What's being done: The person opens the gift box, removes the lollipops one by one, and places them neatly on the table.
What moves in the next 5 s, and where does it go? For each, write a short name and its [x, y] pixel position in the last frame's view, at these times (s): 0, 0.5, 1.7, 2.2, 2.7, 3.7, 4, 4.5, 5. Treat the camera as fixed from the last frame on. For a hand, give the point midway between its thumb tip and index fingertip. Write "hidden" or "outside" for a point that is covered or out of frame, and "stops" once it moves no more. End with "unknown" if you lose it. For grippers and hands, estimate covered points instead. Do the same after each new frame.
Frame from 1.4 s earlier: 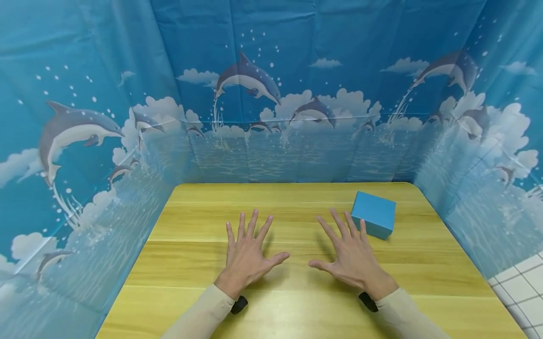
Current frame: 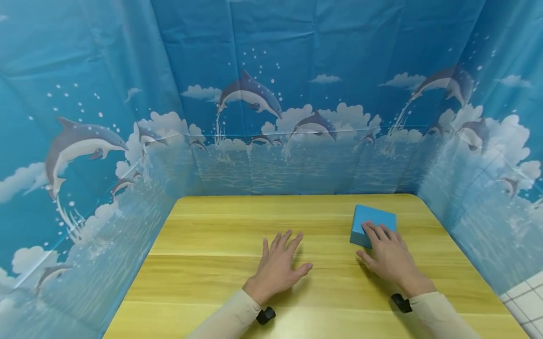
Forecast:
blue gift box lid: [374, 222] [361, 228] [327, 242] [314, 247] [304, 255] [297, 258] [296, 258] [297, 258] [297, 253]
blue gift box base: [371, 235] [359, 241] [327, 255] [313, 259] [304, 267] [295, 270] [299, 268] stops
left hand: [316, 249] [328, 247] [326, 251] [312, 257] [302, 263] [291, 266] [291, 265] [291, 265] [291, 260]
right hand: [368, 238] [357, 244] [329, 260] [316, 266] [312, 271] [317, 258] [316, 257] [318, 254] [319, 247]

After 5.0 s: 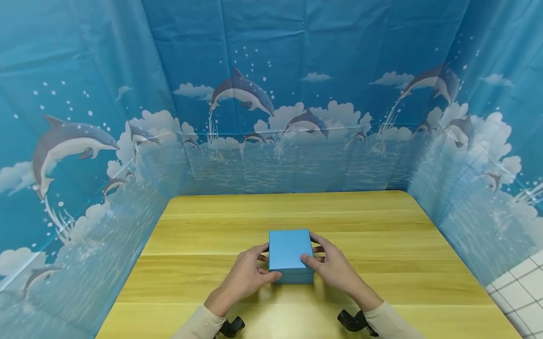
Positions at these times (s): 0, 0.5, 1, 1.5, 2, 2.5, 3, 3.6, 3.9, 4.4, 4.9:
blue gift box lid: [291, 250] [288, 239] [280, 230] [261, 221] [239, 217] [224, 227] [221, 234] stops
left hand: [285, 257] [282, 242] [272, 232] [255, 221] [231, 219] [215, 228] [213, 243] [214, 249] [216, 244] [239, 244] [266, 250]
right hand: [313, 243] [313, 233] [305, 224] [288, 217] [264, 222] [245, 234] [241, 245] [238, 253] [241, 250] [246, 242] [269, 238]

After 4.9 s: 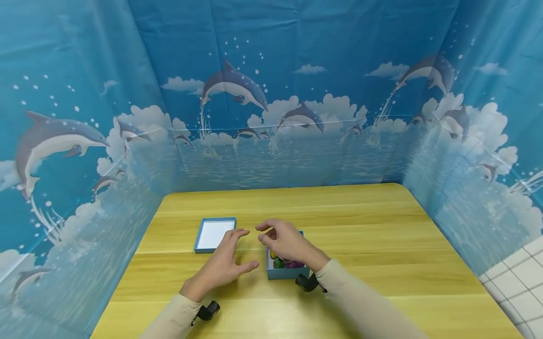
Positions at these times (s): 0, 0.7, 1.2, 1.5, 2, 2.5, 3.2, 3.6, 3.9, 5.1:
yellow lollipop: [273, 254] [273, 254] [274, 255] [274, 258] [274, 261] [275, 259] [277, 250] [282, 244] [286, 240] [309, 226]
left hand: [262, 246] [287, 248] stops
right hand: [264, 234] [281, 249] [282, 255] [280, 259] [283, 260] [282, 259] [285, 250] [289, 244] [293, 239] [316, 227]

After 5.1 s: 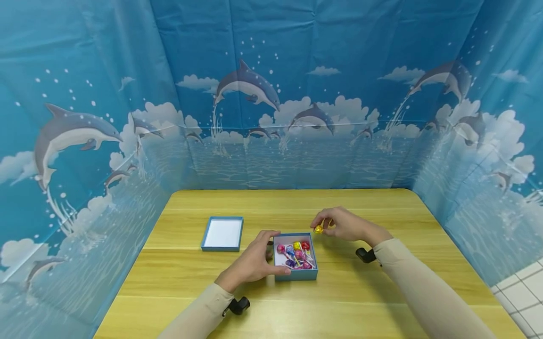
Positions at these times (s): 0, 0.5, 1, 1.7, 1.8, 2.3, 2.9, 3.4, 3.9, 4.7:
right hand: [325, 230] [330, 234] [330, 234] [330, 232] [330, 231] [326, 228] [306, 238] [295, 257] [299, 267] [295, 266]

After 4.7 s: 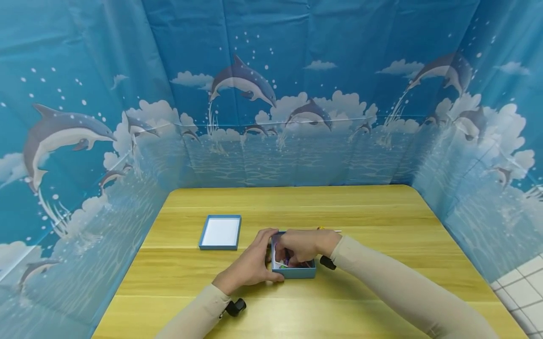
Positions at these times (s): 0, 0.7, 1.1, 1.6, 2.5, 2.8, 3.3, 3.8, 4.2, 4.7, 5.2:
purple lollipop: [286, 257] [284, 246] [287, 235] [300, 230] [329, 228] [327, 232] [323, 235] stops
right hand: [293, 264] [289, 250] [290, 239] [305, 232] [335, 229] [333, 233] [328, 236] stops

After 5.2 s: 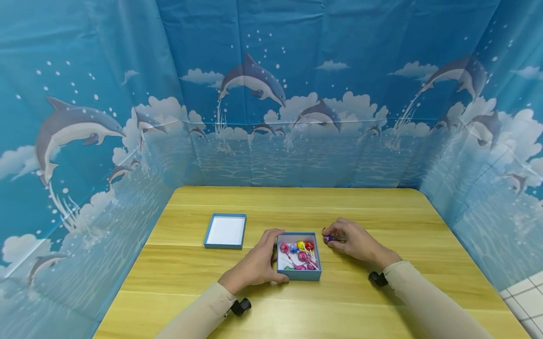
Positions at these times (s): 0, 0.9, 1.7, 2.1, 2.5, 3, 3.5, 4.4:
pink lollipop: [300, 267] [300, 267] [300, 267] [301, 267] [301, 266] [302, 264] [304, 262] [302, 248]
right hand: [335, 240] [327, 237] [302, 256] [296, 263] [298, 263] [300, 261] [306, 255] [323, 246]

